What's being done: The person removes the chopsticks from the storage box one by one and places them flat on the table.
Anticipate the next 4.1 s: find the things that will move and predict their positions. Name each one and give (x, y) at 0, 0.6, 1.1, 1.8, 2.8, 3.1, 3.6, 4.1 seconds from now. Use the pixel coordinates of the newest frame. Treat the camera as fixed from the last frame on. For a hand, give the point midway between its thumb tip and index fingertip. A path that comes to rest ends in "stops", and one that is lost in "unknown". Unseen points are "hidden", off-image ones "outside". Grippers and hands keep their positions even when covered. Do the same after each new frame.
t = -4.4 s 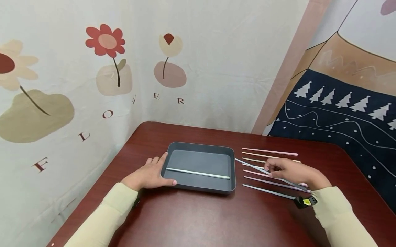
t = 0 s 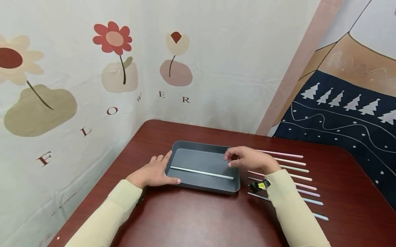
pale green chopstick: (202, 173) (202, 173) (202, 171) (203, 162) (244, 163) (270, 177) (289, 204) (292, 216)
right hand: (222, 164) (196, 169) (193, 173) (194, 162) (236, 163) (261, 178) (279, 204) (281, 216)

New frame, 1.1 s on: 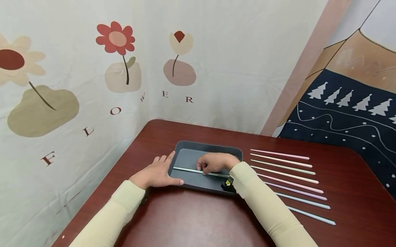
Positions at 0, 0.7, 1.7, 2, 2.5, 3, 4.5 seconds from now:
pale green chopstick: (205, 172) (206, 163) (248, 164) (274, 179) (294, 207) (297, 220) (295, 219)
right hand: (196, 173) (197, 163) (240, 165) (265, 180) (284, 207) (285, 220) (283, 218)

